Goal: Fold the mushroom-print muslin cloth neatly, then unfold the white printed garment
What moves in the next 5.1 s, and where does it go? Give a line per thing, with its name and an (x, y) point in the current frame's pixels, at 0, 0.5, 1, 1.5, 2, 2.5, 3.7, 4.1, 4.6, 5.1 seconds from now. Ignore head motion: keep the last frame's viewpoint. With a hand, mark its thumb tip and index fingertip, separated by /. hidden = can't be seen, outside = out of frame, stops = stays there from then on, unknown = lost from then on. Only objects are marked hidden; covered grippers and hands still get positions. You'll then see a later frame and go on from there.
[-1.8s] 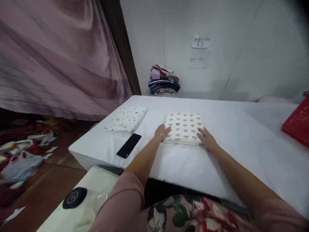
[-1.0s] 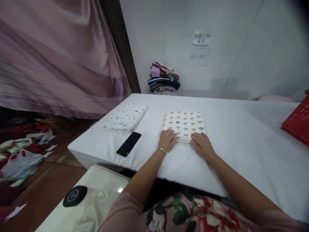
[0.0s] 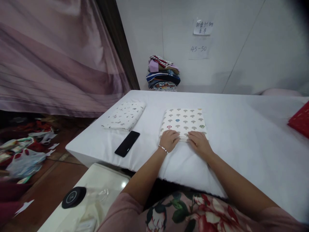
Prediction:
left hand: (179, 139)/(181, 135) (178, 137)/(180, 136) (178, 139)/(181, 135) (178, 137)/(180, 135) (178, 137)/(180, 135) (184, 138)/(184, 138) (185, 139)/(186, 139) (186, 130)/(186, 125) stops
right hand: (190, 139)/(185, 136) (190, 138)/(186, 136) (190, 140)/(185, 136) (190, 139)/(186, 136) (190, 136)/(186, 134) (190, 136)/(187, 133) (189, 139)/(185, 136) (189, 139)/(184, 134) (189, 119)/(187, 112) (190, 119)/(193, 114)

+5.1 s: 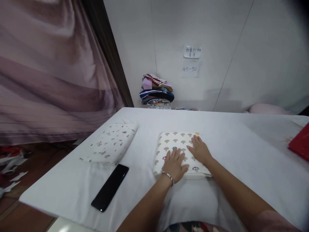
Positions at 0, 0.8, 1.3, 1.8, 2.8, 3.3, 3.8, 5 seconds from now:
left hand: (188, 166)/(185, 154) (178, 142)/(173, 135) (177, 142)/(173, 135) unknown
right hand: (189, 146)/(191, 138) (180, 140)/(182, 132) (180, 143)/(181, 135) (197, 158)/(197, 150) (182, 185)/(177, 171) (182, 185)/(177, 170) (182, 174)/(178, 171) (185, 181)/(177, 172)

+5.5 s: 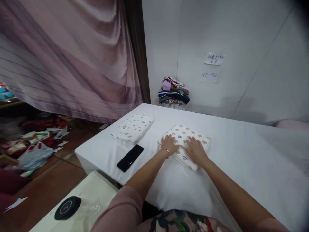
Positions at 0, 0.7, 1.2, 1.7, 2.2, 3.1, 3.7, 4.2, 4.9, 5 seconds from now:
mushroom-print muslin cloth: (185, 144) (184, 144) (184, 144) (189, 150) (190, 150) (190, 151) (190, 154) (189, 154) (188, 152) (187, 152)
left hand: (180, 145)/(176, 138) (185, 148)/(180, 140) (185, 149)/(180, 140) (182, 149)/(181, 139) (186, 165)/(184, 155) (184, 166)/(185, 164) (182, 168)/(184, 164) (173, 167)/(181, 162) (177, 166)/(181, 164) (176, 166)/(181, 164)
right hand: (185, 149)/(185, 142) (191, 139)/(193, 133) (194, 137)/(197, 135) (204, 157)/(209, 152) (195, 167)/(194, 155) (195, 170)/(191, 162) stops

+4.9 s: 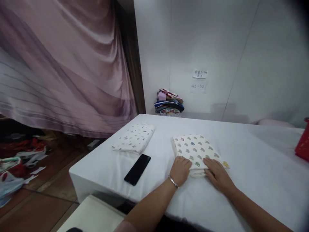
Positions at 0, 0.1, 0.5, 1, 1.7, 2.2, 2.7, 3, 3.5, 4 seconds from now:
mushroom-print muslin cloth: (197, 153) (197, 152) (195, 152) (196, 152) (199, 153) (199, 154) (199, 153) (206, 155) stops
left hand: (189, 168)/(193, 165) (189, 169)/(193, 166) (186, 171)/(192, 165) (191, 171)/(191, 165) (190, 167)/(195, 166) (187, 172)/(194, 167) (182, 152)/(177, 149) (189, 148)/(186, 142) (202, 156)/(197, 147) (207, 154)/(203, 146)
right hand: (206, 171)/(202, 161) (206, 171)/(202, 161) (205, 173)/(200, 161) (205, 171)/(202, 160) (216, 168)/(209, 162) (227, 169)/(216, 162) unknown

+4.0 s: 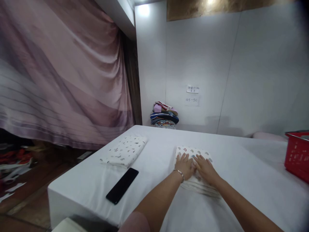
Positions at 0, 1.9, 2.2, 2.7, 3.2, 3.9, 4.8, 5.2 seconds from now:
mushroom-print muslin cloth: (196, 169) (197, 167) (197, 166) (191, 165) stops
left hand: (195, 168)/(192, 160) (194, 163)/(189, 155) (184, 162)/(177, 159) (174, 160)/(170, 156) (186, 177)/(188, 172) (183, 176)/(188, 173) (185, 180)/(188, 175) (185, 179)/(187, 177)
right hand: (194, 163)/(193, 158) (209, 169)/(211, 162) (216, 179)/(218, 171) (209, 182)/(208, 173) (200, 181)/(195, 176) (198, 183)/(194, 178) (199, 186)/(195, 179) (202, 184)/(195, 179)

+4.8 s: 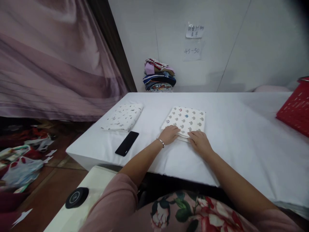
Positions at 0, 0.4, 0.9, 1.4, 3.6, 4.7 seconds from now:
mushroom-print muslin cloth: (184, 123) (184, 123) (185, 123) (184, 122) (195, 124) (196, 124)
left hand: (178, 136)/(181, 132) (178, 135)/(180, 133) (170, 133)/(176, 130) (170, 133)/(176, 131) (188, 137)/(185, 133) (176, 121)/(175, 121)

